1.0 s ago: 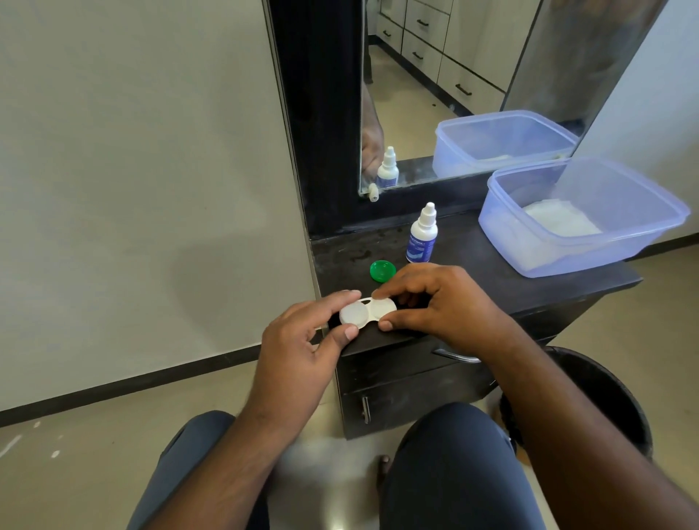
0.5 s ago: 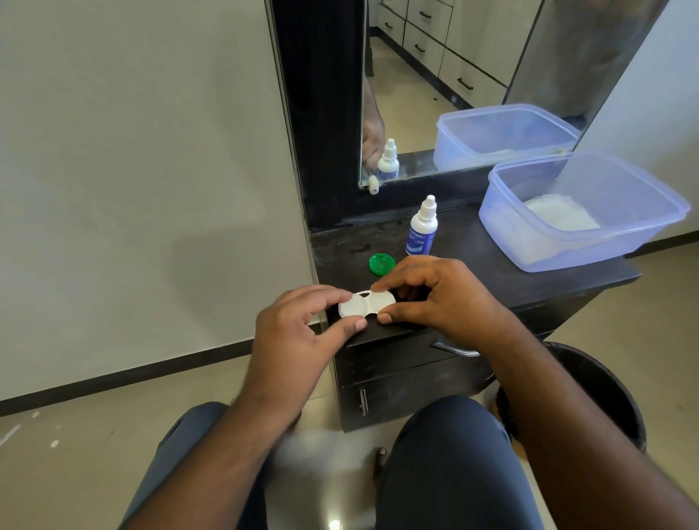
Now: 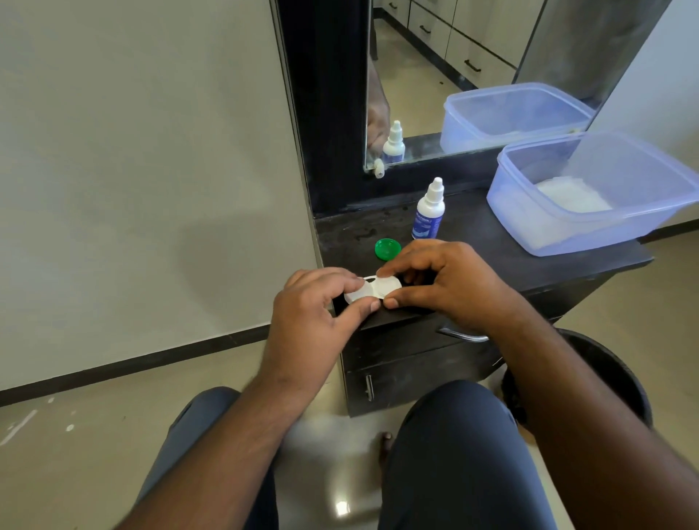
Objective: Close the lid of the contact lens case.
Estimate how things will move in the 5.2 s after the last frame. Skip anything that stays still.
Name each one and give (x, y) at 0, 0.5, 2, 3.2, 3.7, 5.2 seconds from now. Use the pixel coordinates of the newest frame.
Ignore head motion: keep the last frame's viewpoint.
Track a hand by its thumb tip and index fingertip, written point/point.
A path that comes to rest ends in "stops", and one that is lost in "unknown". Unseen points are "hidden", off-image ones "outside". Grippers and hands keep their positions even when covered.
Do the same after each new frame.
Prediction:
green lens case cap: (388, 249) (388, 249) (402, 274) (389, 286) stops
left hand: (374, 302)/(368, 280) (374, 306)/(371, 285) (373, 306)/(369, 281) (376, 304)/(365, 278) (382, 308)/(364, 281) (371, 310)/(354, 262)
right hand: (386, 303)/(375, 270) (389, 304)/(377, 274) (413, 291)/(406, 266) (395, 301)/(379, 253) (394, 305)/(382, 264) (386, 310)/(375, 265)

